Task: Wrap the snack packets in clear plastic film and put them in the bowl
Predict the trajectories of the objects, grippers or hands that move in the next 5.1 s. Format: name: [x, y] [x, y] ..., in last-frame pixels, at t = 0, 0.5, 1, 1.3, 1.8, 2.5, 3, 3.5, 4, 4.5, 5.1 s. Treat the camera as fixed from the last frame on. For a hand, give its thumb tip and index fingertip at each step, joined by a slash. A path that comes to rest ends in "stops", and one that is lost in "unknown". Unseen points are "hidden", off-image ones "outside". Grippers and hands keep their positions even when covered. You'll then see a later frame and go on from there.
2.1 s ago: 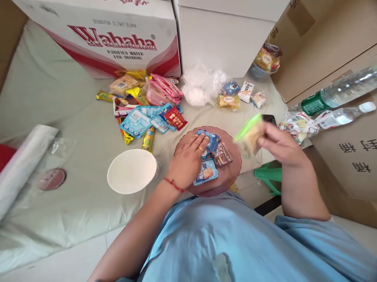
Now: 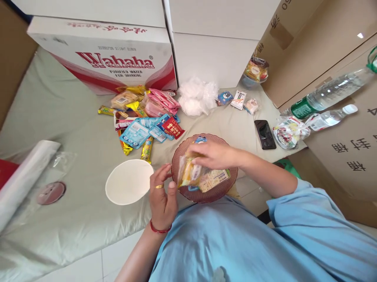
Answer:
clear pale pastry packet: [252, 106] [252, 106] [250, 107] [253, 111] [208, 149] [188, 155] [192, 147] stops
white printed snack packet: [239, 99] [239, 99] [239, 99] [239, 99] [239, 99] [239, 99] [239, 99] [240, 98] [226, 148] [204, 186] [213, 180]
left hand: [172, 183]/[172, 167] [188, 182]/[193, 171] [186, 184]/[192, 170] [187, 183]/[193, 170] [187, 183]/[193, 172] [185, 182]/[192, 173] [198, 173]/[202, 152] [197, 172]/[203, 153] [196, 172]/[202, 154] stops
right hand: [194, 161]/[192, 160] [214, 119]/[212, 119] [245, 103]/[253, 102] [251, 105]/[257, 105] [204, 137]/[205, 142] [192, 143]/[194, 142] [245, 100]/[246, 107] [240, 98]/[243, 94] [236, 146]/[223, 138] [208, 182]/[197, 178] [231, 94]/[233, 101]

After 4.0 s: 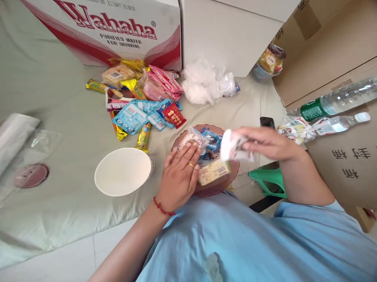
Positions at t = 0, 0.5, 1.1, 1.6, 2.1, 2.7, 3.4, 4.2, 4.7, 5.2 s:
pink glass bowl: [206, 161] [206, 161] [206, 161] [206, 161] [206, 161] [206, 161] [199, 161] [239, 90] stops
white printed snack packet: [236, 146] [204, 182] [249, 95] stops
dark blue snack packet: [236, 88] [236, 88] [236, 88] [240, 85] [255, 127] [219, 147] [246, 74] stops
clear plastic film sheet: hidden hidden hidden hidden [234, 85] [234, 85] [226, 88] [298, 153] [222, 141] [214, 147]
left hand: [197, 166]/[204, 148] [198, 164]/[204, 148] [196, 163]/[203, 148] [196, 164]/[203, 149] [196, 164]/[203, 149] [193, 166]/[200, 149] [181, 174]/[171, 165] [238, 102]/[225, 100] [186, 182]/[184, 182] [174, 197]/[177, 189]
right hand: [244, 144]/[230, 134] [208, 177]/[196, 172] [239, 85]/[240, 93] [235, 85]/[239, 84] [261, 114]/[251, 110] [218, 140]/[213, 127] [222, 91]/[230, 74] [295, 152]/[303, 147] [227, 139]/[219, 128] unknown

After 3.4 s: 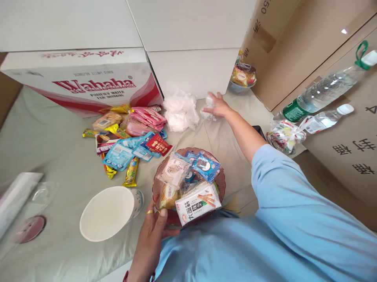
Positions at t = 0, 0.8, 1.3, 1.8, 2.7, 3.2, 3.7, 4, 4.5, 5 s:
pink glass bowl: [189, 186] [218, 108] stops
clear plastic film sheet: [209, 108] [288, 160] [206, 162] [198, 170] [183, 186] [187, 176] [195, 183] [187, 181] [196, 180] [185, 188]
left hand: [167, 205]/[161, 196] [216, 121]/[206, 120] [171, 215]/[173, 214] [156, 235]/[165, 223] [176, 173]/[176, 173] [157, 174]/[160, 176] [171, 175]/[175, 191] [156, 170]/[177, 190] [168, 169]/[178, 182] [152, 192]/[175, 205]
right hand: [203, 113]/[208, 96] [286, 158]/[294, 151] [208, 161]/[202, 149] unknown

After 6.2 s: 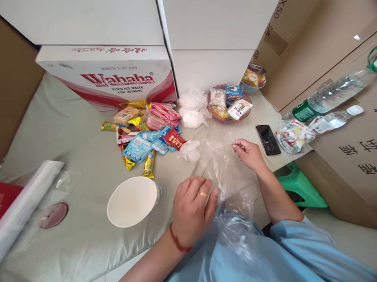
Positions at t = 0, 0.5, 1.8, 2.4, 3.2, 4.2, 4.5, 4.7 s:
clear plastic film sheet: [229, 182] [240, 166] [222, 160] [224, 163] [220, 157] stops
white paper bowl: [133, 201] [133, 201] [133, 201] [133, 201] [133, 201] [133, 201] [147, 164] [241, 119]
left hand: [210, 190]/[212, 184] [214, 170]/[212, 164] [192, 162]/[193, 167] [193, 162]/[194, 170] [207, 173]/[215, 175] unknown
right hand: [233, 145]/[232, 146] [231, 145]/[230, 148] [235, 132]/[231, 125] [238, 183]/[228, 182] [204, 165]/[195, 153] unknown

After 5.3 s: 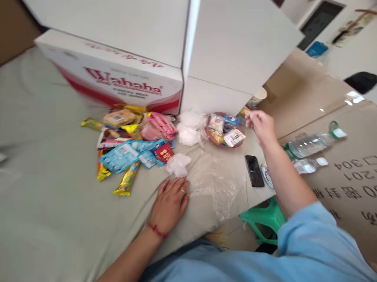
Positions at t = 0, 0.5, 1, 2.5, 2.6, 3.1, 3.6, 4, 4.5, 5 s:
clear plastic film sheet: [213, 184] [213, 184] [213, 184] [205, 190] [202, 196] [202, 196] [202, 196] [193, 205] [189, 208] [187, 213]
left hand: [187, 194]/[191, 184] [174, 195]/[180, 183] [196, 200]/[197, 191] [173, 164]/[169, 166] [170, 169]/[160, 167] [185, 183]/[186, 174] [183, 181]/[183, 168] [182, 186]/[185, 171] [182, 186]/[185, 171] [186, 190]/[189, 174]
right hand: [251, 115]/[244, 121] [198, 243]/[190, 236] unknown

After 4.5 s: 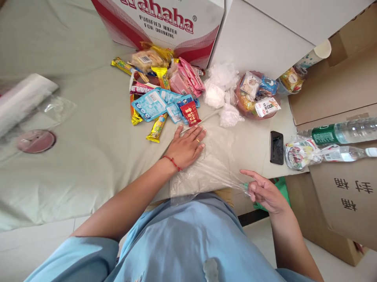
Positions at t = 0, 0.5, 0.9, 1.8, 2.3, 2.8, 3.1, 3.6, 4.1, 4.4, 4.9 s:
red snack packet: [190, 114] [190, 114] [190, 114] [210, 104] [192, 108] [200, 124] [205, 133] [213, 147] [214, 157] [213, 151] [215, 155]
light blue snack packet: hidden hidden [179, 108] [179, 108] [177, 102] [218, 158] [218, 156] [208, 151] stops
right hand: [247, 184]/[239, 173] [226, 158]/[224, 145] [236, 146]/[232, 139] [204, 102]/[210, 99] [181, 112]/[191, 106] [225, 159]/[222, 153] [218, 155]/[220, 154] [209, 157]/[215, 138] [217, 160]/[209, 149] [213, 159]/[212, 145] [212, 164]/[210, 147]

